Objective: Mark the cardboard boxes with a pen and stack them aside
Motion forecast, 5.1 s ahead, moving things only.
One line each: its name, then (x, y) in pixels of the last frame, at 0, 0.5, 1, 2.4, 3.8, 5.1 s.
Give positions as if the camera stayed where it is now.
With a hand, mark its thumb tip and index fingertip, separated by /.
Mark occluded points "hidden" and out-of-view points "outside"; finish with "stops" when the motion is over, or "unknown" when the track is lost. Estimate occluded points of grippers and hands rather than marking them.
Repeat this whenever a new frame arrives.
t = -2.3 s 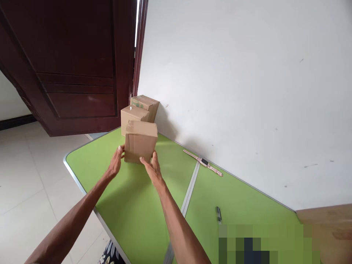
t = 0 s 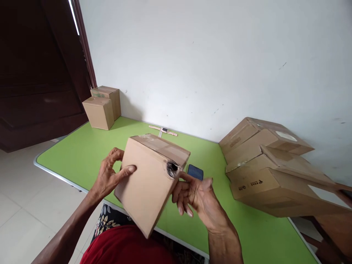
black and silver pen: (176, 162) (176, 162) (176, 162) (173, 163) (203, 190) (174, 168)
plain taped cardboard box with corner hole: (151, 182) (150, 202) (134, 226) (136, 219) (134, 227) (136, 220)
left hand: (135, 166)/(129, 162) (127, 175)/(130, 169) (138, 178)/(134, 164) (149, 203)/(154, 181) (149, 200)/(150, 181) (144, 196)/(143, 183)
right hand: (202, 175)/(173, 182) (164, 192)/(169, 166) (158, 210)/(155, 184) (170, 165)/(174, 172) (180, 182)/(176, 186) (188, 181)/(191, 183)

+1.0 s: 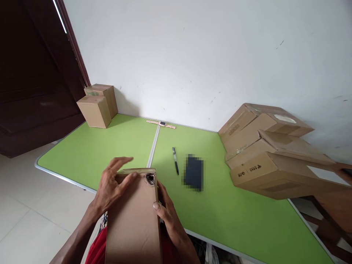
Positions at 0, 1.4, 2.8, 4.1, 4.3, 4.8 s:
smartphone in clear case: (194, 173) (194, 173) (194, 173) (192, 168) (193, 179) (155, 199)
black and silver pen: (175, 161) (172, 156) (197, 178) (165, 159) stops
plain taped cardboard box with corner hole: (134, 219) (136, 212) (135, 220) (136, 213) (135, 213) (127, 231)
left hand: (135, 172)/(132, 159) (149, 196)/(152, 175) (148, 193)/(149, 175) (143, 190)/(142, 177) (145, 191)/(142, 177) (134, 189)/(134, 182)
right hand: (156, 202)/(154, 177) (169, 158)/(173, 165) (177, 173)/(174, 177) (188, 172)/(191, 175) (190, 181)/(185, 177) (178, 190)/(143, 194)

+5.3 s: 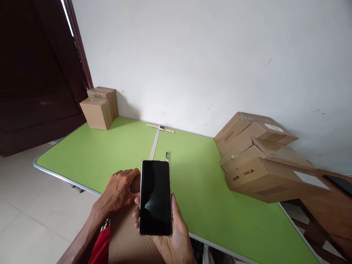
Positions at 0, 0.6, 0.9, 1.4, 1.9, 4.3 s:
smartphone in clear case: (155, 198) (176, 198) (195, 176) (187, 172) (190, 173) (190, 173)
plain taped cardboard box with corner hole: (129, 231) (134, 225) (136, 217) (135, 214) (314, 214) (314, 214)
left hand: (135, 189)/(137, 186) (144, 190)/(137, 183) (147, 191)/(137, 183) (148, 190)/(138, 182) (122, 163)/(133, 165) (92, 104)/(91, 105)
right hand: (173, 192)/(145, 194) (184, 191)/(155, 191) (201, 175)/(183, 172) (191, 171)/(187, 170) (192, 178)/(191, 183) (135, 152)/(134, 156)

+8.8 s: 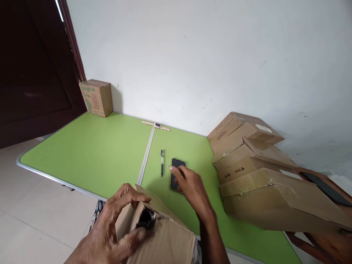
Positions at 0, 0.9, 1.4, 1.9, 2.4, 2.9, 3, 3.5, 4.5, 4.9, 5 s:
black and silver pen: (162, 163) hidden hidden (248, 216) (161, 159) (162, 162) stops
plain cardboard box with corner hole: (159, 231) (155, 248) (154, 252) (164, 247) (159, 236) (151, 233) (151, 233) (150, 229) (127, 243) (124, 249) (125, 247)
left hand: (140, 226)/(145, 199) outside/(156, 199) outside/(155, 199) outside/(153, 199) outside/(145, 195) (120, 259)/(140, 191) (119, 257)/(138, 190) (116, 249)/(135, 189) (131, 237)/(134, 187) (125, 241)/(130, 189) (129, 240)/(130, 191)

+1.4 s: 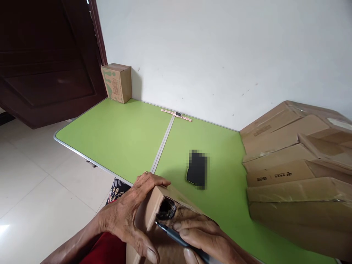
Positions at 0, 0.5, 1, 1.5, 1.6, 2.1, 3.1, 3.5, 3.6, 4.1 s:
smartphone in clear case: (197, 169) (197, 169) (197, 169) (201, 169) (202, 168) (204, 164) hidden hidden hidden (294, 248)
black and silver pen: hidden (308, 229) (178, 149) (180, 152) stops
plain cardboard box with corner hole: (165, 233) (176, 231) (171, 220) (163, 215) (163, 215) (161, 211) (139, 218) (135, 222) (137, 220) (154, 217)
left hand: outside/(170, 185) outside/(168, 185) (134, 255)/(160, 179) (131, 229)/(154, 175) (131, 228)/(153, 174) (128, 220)/(149, 172) (143, 213)/(148, 171) (137, 216)/(144, 172) (140, 216)/(143, 174) (126, 200)/(137, 169)

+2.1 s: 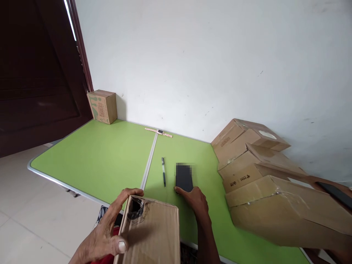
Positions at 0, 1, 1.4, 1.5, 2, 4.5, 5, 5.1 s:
smartphone in clear case: (184, 178) hidden hidden hidden (226, 224) (180, 174) stops
plain cardboard box with corner hole: (151, 233) (129, 246) (125, 254) (127, 251) (145, 243) outside outside outside
left hand: (117, 250)/(137, 193) (132, 239)/(136, 191) (127, 245)/(132, 193) (130, 244)/(132, 195) (115, 229)/(125, 191) (313, 247)/outside (321, 244)/(277, 242) (302, 242)/(272, 244)

